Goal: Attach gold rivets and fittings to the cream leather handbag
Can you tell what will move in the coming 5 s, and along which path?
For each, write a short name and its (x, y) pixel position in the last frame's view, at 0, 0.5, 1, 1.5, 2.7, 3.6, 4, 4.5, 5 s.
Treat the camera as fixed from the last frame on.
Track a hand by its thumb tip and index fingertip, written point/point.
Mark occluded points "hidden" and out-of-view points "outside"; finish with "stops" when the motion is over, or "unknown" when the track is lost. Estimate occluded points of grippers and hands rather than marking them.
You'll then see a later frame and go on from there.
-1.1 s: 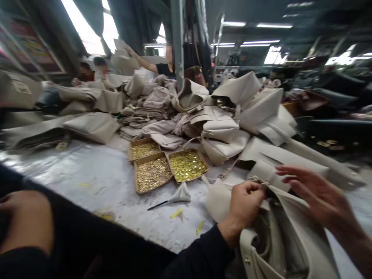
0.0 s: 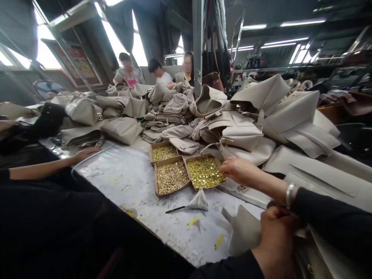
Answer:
cream leather handbag: (302, 252) (298, 251) (299, 252) hidden outside outside outside outside outside
small gold rivet: hidden hidden (212, 166) hidden (309, 220) (311, 223) (316, 226) (314, 224) (288, 205)
left hand: (303, 222)/(298, 215) (298, 215)/(295, 206) (301, 213)/(297, 213) unknown
right hand: (226, 174)/(224, 177) (220, 175)/(219, 178) (218, 169)/(213, 170) (291, 245)/(289, 253) (323, 230)/(316, 229) (325, 231)/(320, 232) (325, 230)/(317, 222) (327, 229)/(321, 224) (300, 222)/(311, 235)

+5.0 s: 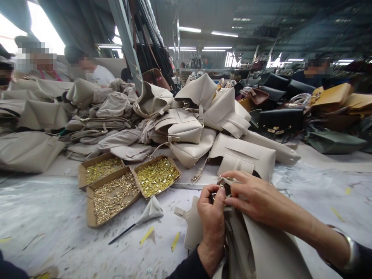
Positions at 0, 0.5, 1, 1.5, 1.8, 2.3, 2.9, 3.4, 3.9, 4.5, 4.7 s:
cream leather handbag: (251, 240) (260, 243) (274, 257) outside (257, 261) (262, 246) (263, 248) (267, 242) (263, 244) stops
small gold rivet: (221, 186) (221, 188) (227, 188) (271, 212) (246, 201) (244, 202) (236, 198) (239, 196) stops
left hand: (221, 189)/(221, 190) (222, 188)/(221, 190) (230, 191)/(226, 191) (284, 221)/(265, 215) (255, 206)/(242, 204) (243, 205)/(248, 206) (237, 200)/(235, 202) (241, 198)/(238, 199) (240, 198)/(236, 199) stops
right hand: (227, 198)/(235, 204) (249, 187)/(230, 178) (252, 186)/(241, 183) (256, 177)/(244, 174) (235, 176)/(226, 179) (235, 182)/(224, 187) (240, 182)/(232, 184) (246, 181)/(242, 184) (234, 192)/(236, 186) (243, 184)/(238, 184) (245, 183)/(238, 185)

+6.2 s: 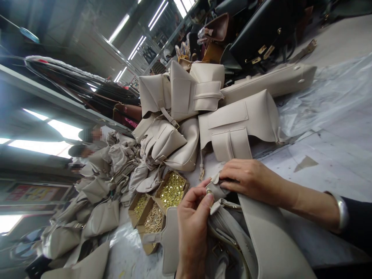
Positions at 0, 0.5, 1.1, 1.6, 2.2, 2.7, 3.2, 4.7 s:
cream leather handbag: (247, 240) (252, 245) (248, 243) (247, 242) (248, 244) (253, 251) (254, 250) (251, 246)
left hand: (212, 194)/(210, 197) (216, 194)/(214, 198) (214, 195)/(211, 198) (211, 194)/(209, 198) (209, 193)/(208, 195) (217, 201)/(216, 200) (223, 205)/(228, 200) (216, 197)/(219, 198)
right hand: (221, 183)/(221, 183) (222, 181)/(225, 185) (219, 177)/(224, 183) (224, 179)/(226, 182) (225, 185)/(226, 186) (224, 184)/(214, 183) (226, 186)/(214, 181) (225, 189)/(214, 184)

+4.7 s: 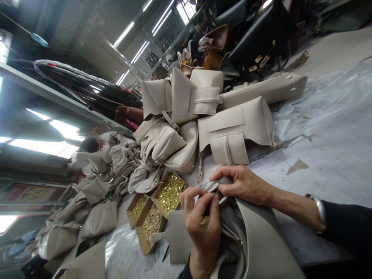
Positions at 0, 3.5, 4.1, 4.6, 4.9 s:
cream leather handbag: (244, 242) (243, 221) (250, 248) (250, 247) (251, 245)
left hand: (212, 196)/(215, 197) (218, 185)/(208, 185) (210, 195)/(206, 190) (210, 196)/(208, 191) (215, 192)/(211, 192)
right hand: (222, 189)/(211, 184) (212, 193)/(208, 181) (223, 193)/(213, 184) (222, 191)/(213, 183) (224, 189)/(215, 182)

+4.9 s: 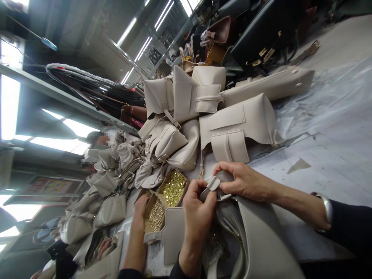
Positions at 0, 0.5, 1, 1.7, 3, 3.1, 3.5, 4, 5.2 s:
cream leather handbag: (245, 240) (242, 239) (244, 240) (243, 240) (242, 241) (241, 241) (242, 241) (244, 254) (246, 259)
left hand: (213, 190)/(210, 189) (215, 184)/(208, 183) (217, 186)/(207, 183) (219, 196)/(210, 182) (214, 185)/(212, 182) (214, 185)/(211, 181) (215, 190)/(211, 181) (212, 200)/(207, 188) (209, 202)/(204, 188)
right hand: (222, 187)/(214, 180) (223, 186)/(216, 178) (223, 187)/(216, 178) (221, 186)/(215, 177) (219, 188)/(213, 180) (219, 187)/(213, 179) (221, 187)/(212, 181) (220, 195)/(212, 189) (220, 196)/(211, 191)

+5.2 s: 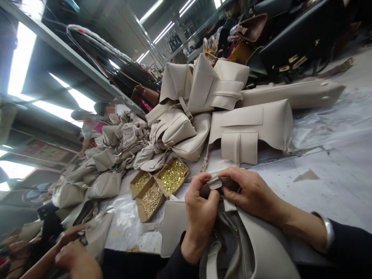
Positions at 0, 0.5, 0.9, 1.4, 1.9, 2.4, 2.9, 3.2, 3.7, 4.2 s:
cream leather handbag: (244, 246) (237, 246) (225, 244) (220, 241) (219, 237) (219, 238) (235, 229) (238, 226) (241, 226) (241, 227)
left hand: (213, 191)/(211, 177) (212, 203)/(211, 196) (211, 208)/(211, 205) (210, 212)/(207, 206) (212, 211)/(206, 207) (207, 199)/(205, 194) (217, 180)/(218, 178) (220, 177)/(221, 177) (222, 176)/(225, 176) (222, 180)/(224, 176)
right hand: (226, 187)/(218, 181) (226, 205)/(211, 204) (228, 218)/(213, 215) (218, 213)/(212, 207) (214, 213)/(210, 207) (213, 199)/(202, 194) (221, 178)/(222, 174) (222, 178)/(223, 172) (226, 173)/(228, 175) (226, 173)/(228, 177)

